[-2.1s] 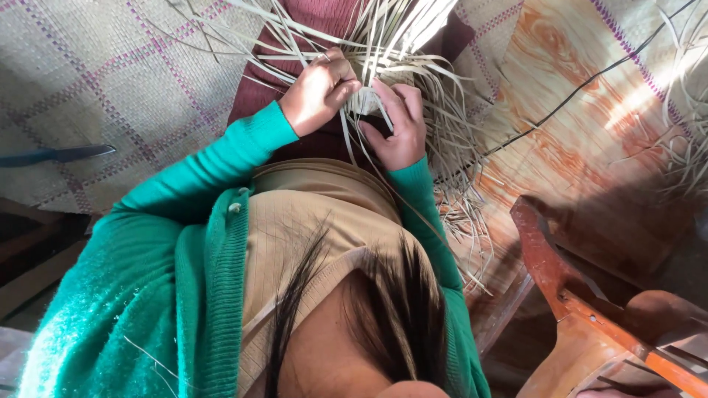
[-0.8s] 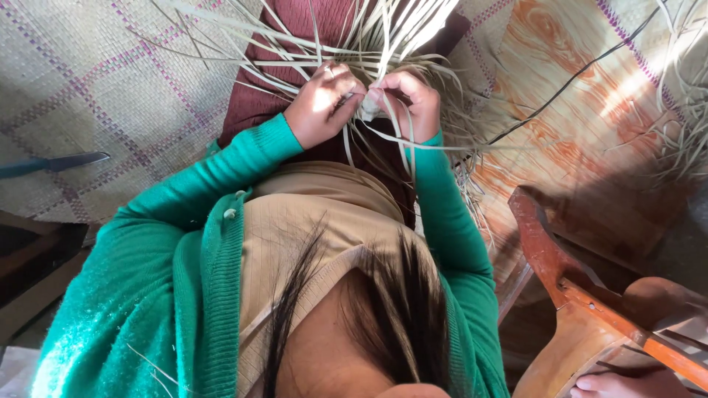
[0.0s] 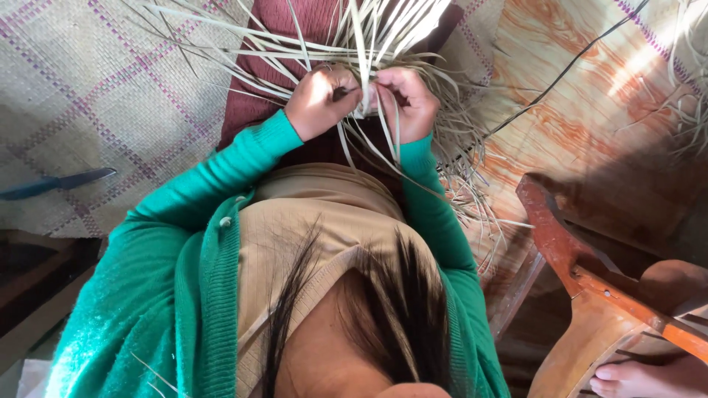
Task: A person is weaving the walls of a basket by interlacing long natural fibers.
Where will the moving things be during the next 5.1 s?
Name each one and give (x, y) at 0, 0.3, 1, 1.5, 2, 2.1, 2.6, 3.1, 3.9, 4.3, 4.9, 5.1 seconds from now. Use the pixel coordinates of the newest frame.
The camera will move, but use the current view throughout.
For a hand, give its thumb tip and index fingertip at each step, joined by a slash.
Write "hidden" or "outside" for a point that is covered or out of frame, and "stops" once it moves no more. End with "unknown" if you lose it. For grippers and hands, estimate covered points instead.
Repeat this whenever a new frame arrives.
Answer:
partly woven straw basket with long loose fibers: (376, 93) (374, 96) (378, 99) (376, 90) (376, 88) (377, 85) (377, 86) (379, 77) (371, 90) (367, 85) (378, 86) (378, 86)
left hand: (358, 98)/(354, 100) (356, 103)/(362, 95) (359, 106)/(359, 102) (362, 93)/(355, 94) (366, 81)/(353, 92) (367, 81)/(354, 92) (364, 78)/(357, 87) (365, 108)/(367, 90) (311, 68)/(310, 69) (271, 50)/(290, 85) unknown
right hand: (374, 89)/(378, 79) (371, 100)/(375, 82) (373, 91)/(378, 87) (369, 112)/(350, 116) (388, 114)/(385, 94) (356, 131)/(357, 121) (386, 103)/(391, 101) (366, 105)/(359, 96) (384, 108)/(373, 66) (369, 107)/(353, 75) (422, 164)/(400, 152) (421, 178)/(402, 163)

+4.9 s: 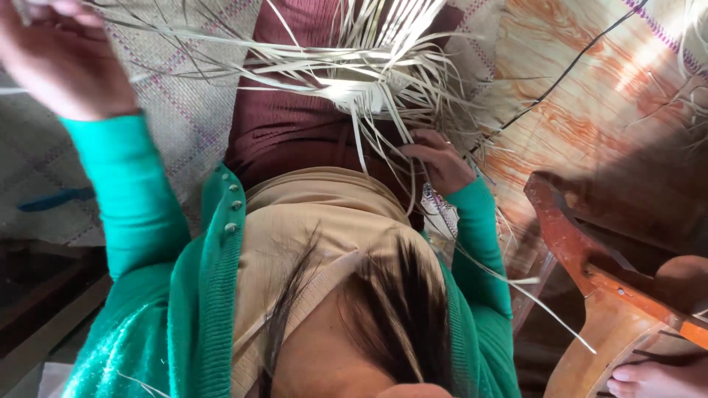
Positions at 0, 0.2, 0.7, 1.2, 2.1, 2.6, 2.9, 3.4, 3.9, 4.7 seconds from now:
partly woven straw basket with long loose fibers: (371, 86) (371, 86) (374, 90) (367, 91) (363, 93) (357, 93) (359, 93) (362, 96) stops
right hand: (424, 163)/(400, 152) (424, 177)/(403, 163) (511, 213)/(487, 194) (352, 131)/(360, 119) (364, 133)/(365, 120) (360, 106)/(355, 93) (353, 114)/(359, 114) (352, 131)/(351, 117) (370, 87)/(373, 89) (370, 98)/(381, 93)

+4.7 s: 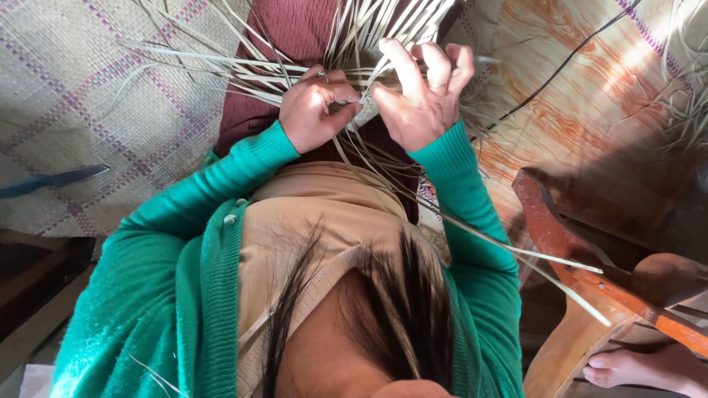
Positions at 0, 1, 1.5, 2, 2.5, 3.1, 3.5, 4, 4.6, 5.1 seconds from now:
partly woven straw basket with long loose fibers: (373, 92) (373, 86) (374, 85) (377, 79) (379, 85) (390, 88) (376, 89) (373, 97) stops
left hand: (352, 107)/(352, 108) (358, 100)/(354, 85) (361, 95)/(364, 80) (362, 98)/(365, 93) (345, 90)/(323, 96) (393, 90)/(394, 74) (355, 101)/(354, 101) (349, 108)/(354, 106) (355, 103)/(352, 108) (353, 98)/(354, 96)
right hand: (378, 94)/(391, 89) (369, 98)/(365, 85) (367, 93)/(375, 85) (333, 126)/(333, 115) (327, 213)/(304, 180) (413, 222)/(406, 194) (438, 225)/(431, 200) (370, 107)/(368, 95) (361, 129)/(358, 115) (372, 120)/(370, 112)

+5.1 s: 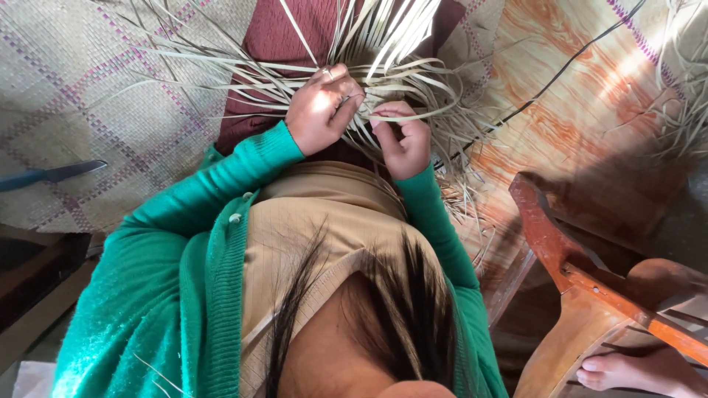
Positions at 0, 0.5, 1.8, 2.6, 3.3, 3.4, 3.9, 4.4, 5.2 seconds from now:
partly woven straw basket with long loose fibers: (374, 97) (379, 92) (381, 93) (378, 94) (373, 87) (372, 85) (375, 85) stops
left hand: (356, 100)/(357, 98) (363, 105)/(358, 109) (373, 107)/(361, 104) (368, 106)/(355, 115) outside outside (361, 76)/(361, 69) (359, 90)/(364, 82) (346, 81)/(348, 78)
right hand: (374, 122)/(373, 114) (377, 87)/(371, 88) (370, 122)/(363, 121) (381, 87)/(382, 102) (382, 106)/(388, 107) (382, 104)/(388, 103) (369, 108)/(378, 103) (377, 116)/(377, 111) (420, 8)/outside

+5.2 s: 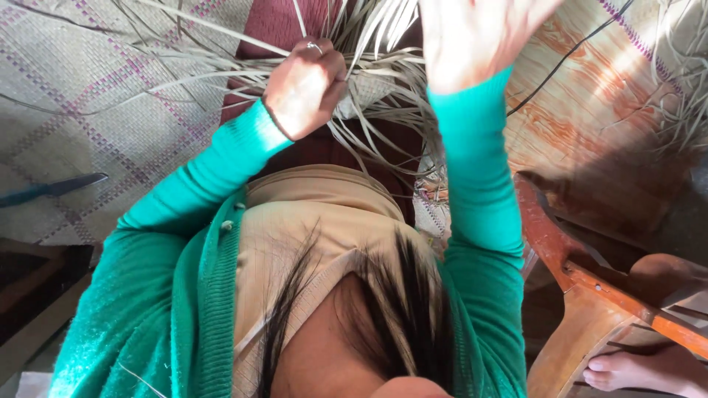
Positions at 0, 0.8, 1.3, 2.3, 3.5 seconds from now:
left hand: (334, 84)/(336, 81) (324, 78)/(327, 81) (345, 90)/(343, 86) (349, 95)/(338, 86) (354, 91)/(338, 92)
right hand: (401, 9)/outside (325, 128)/(324, 123) (394, 185)/(392, 175) (505, 136)/(505, 129) (411, 103)/(414, 98)

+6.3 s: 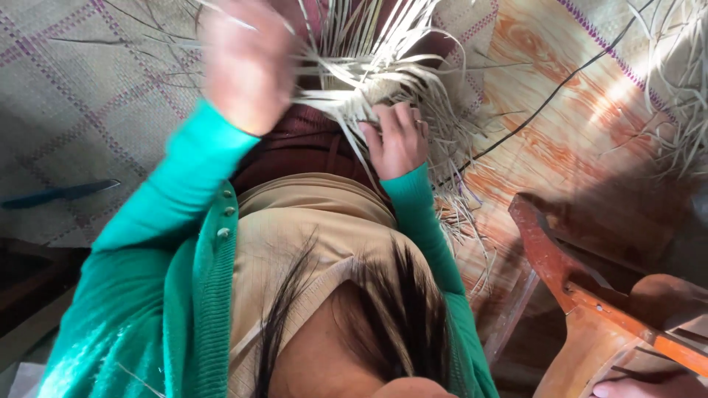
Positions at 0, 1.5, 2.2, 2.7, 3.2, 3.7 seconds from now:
partly woven straw basket with long loose fibers: (374, 92) (363, 101) (361, 104) (359, 105) (361, 102) (351, 105)
left hand: (272, 27)/outside (340, 110)/(339, 110) (346, 111)/(349, 114) (350, 117)/(347, 118) (343, 112)/(340, 114) (344, 106)/(338, 110)
right hand: (363, 123)/(374, 110) (357, 135)/(360, 98) (352, 113)/(351, 107) (363, 109)/(351, 110) (426, 62)/(427, 61) (360, 107)/(355, 96)

